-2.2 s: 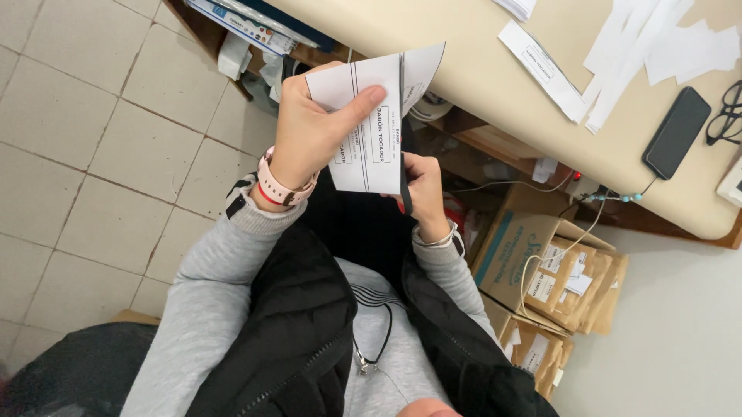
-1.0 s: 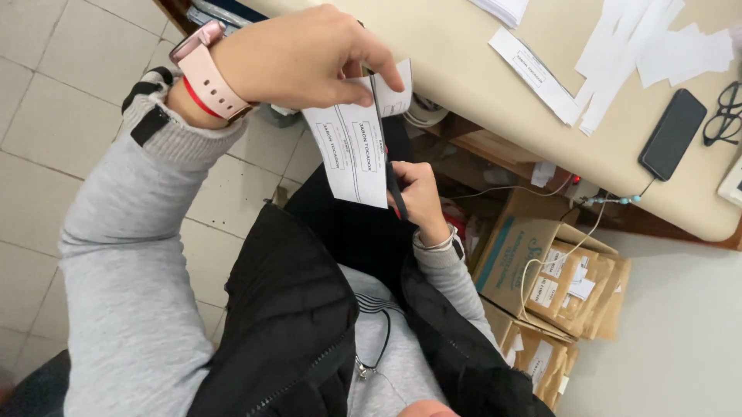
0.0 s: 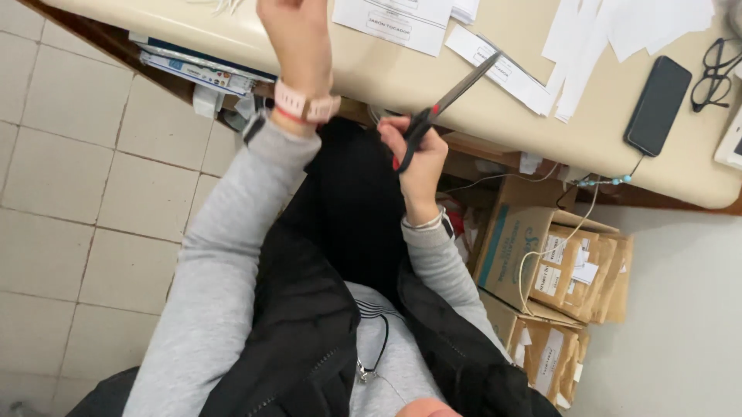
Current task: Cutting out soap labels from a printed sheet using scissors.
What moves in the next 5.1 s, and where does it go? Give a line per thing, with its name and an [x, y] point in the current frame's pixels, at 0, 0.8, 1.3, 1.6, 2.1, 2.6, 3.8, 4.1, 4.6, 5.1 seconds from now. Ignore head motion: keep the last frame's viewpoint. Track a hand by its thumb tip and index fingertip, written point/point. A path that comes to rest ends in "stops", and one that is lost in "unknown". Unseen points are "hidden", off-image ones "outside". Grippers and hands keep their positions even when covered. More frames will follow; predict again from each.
black and red scissors: [432, 112] [291, 126] [291, 130] [290, 131] [289, 131] [291, 125] [298, 126] [299, 124] [298, 129] [306, 132]
single soap label strip: hidden [206, 80] [217, 86] [220, 86] [217, 84] [212, 82] [237, 76] [237, 76] [227, 84] [244, 91]
left hand: outside [173, 52]/[183, 69] [185, 57]/[189, 106] [189, 57]/[191, 105] [187, 55]/[186, 100] [183, 50]/[184, 90] [228, 71]/[235, 86] [227, 72]/[235, 87] [201, 42]/[206, 75] [229, 66]/[237, 73]
right hand: [385, 126]/[389, 121] [280, 181]/[288, 156] [286, 186]/[294, 165] [284, 185]/[295, 169] [284, 182]/[292, 167] [284, 173]/[293, 165] [286, 169]/[297, 162] [287, 165]/[297, 160] [287, 171]/[296, 165] [291, 171]/[301, 165]

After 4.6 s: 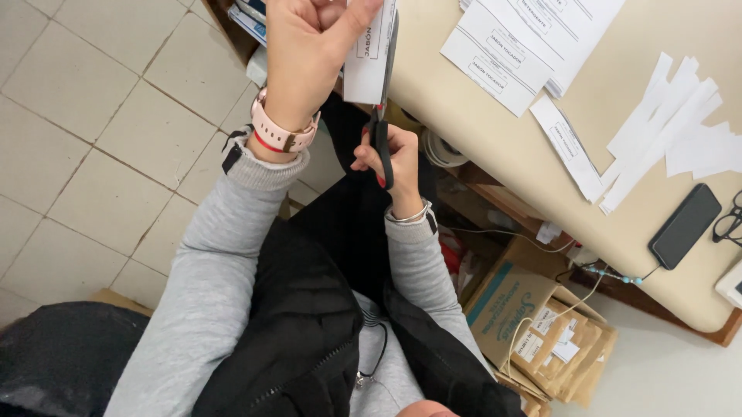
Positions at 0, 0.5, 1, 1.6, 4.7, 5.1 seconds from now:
black and red scissors: [380, 110] [388, 116] [387, 115] [392, 114] [623, 232] [583, 190]
single soap label strip: [370, 41] [377, 54] [377, 54] [386, 55] [573, 145] [573, 145]
left hand: outside/[355, 26] [379, 26]/[377, 36] [381, 23]/[378, 36] [389, 45]/[379, 63] [461, 55]/[442, 41] unknown
right hand: [357, 144]/[363, 143] [364, 145]/[368, 145] [360, 139]/[364, 140] [365, 134]/[369, 138] [593, 200]/[586, 207] [539, 166]/[537, 172]

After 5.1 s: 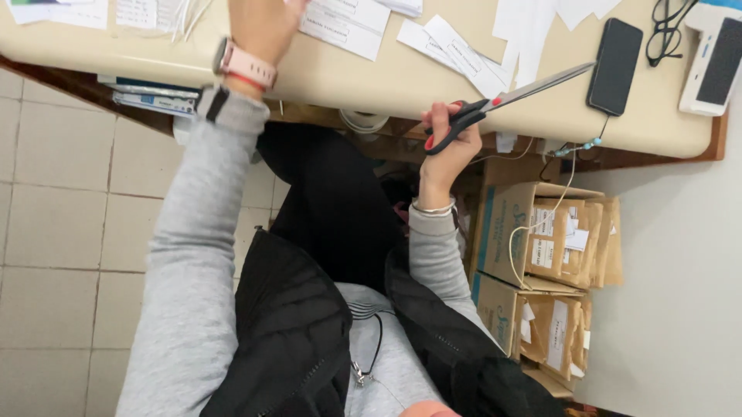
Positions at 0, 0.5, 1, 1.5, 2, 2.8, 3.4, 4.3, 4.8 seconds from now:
black and red scissors: [494, 103] [337, 48] [356, 129] [391, 149] [342, 187] [338, 187] [337, 187] [343, 185] [343, 185]
printed soap label sheet: [343, 21] [347, 14] [333, 96] [328, 121] [292, 112] [301, 121] stops
right hand: [438, 105]/[443, 109] [359, 80]/[376, 61] [386, 121]/[377, 116] [376, 145]/[384, 144] [337, 230]/[342, 217] [331, 230]/[336, 216] [330, 230]/[334, 215] [335, 222]/[343, 216] [336, 220]/[344, 218]

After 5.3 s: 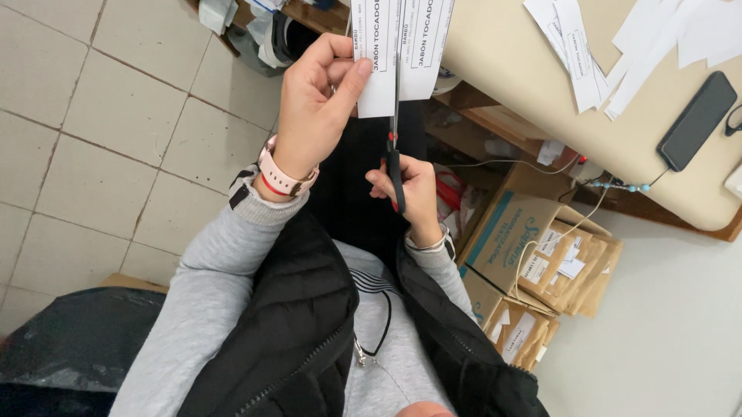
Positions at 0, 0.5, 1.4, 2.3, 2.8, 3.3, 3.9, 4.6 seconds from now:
printed soap label sheet: [400, 51] [393, 57] [399, 68] [388, 66] [397, 78] [397, 78] [403, 90] [409, 98]
left hand: [366, 63]/[367, 56] [369, 60]/[370, 62] [380, 78]/[377, 83] [368, 49]/[366, 52] [382, 75]/[376, 78] [381, 75]/[376, 80] [387, 88]/[378, 95] [395, 99]/[381, 107]

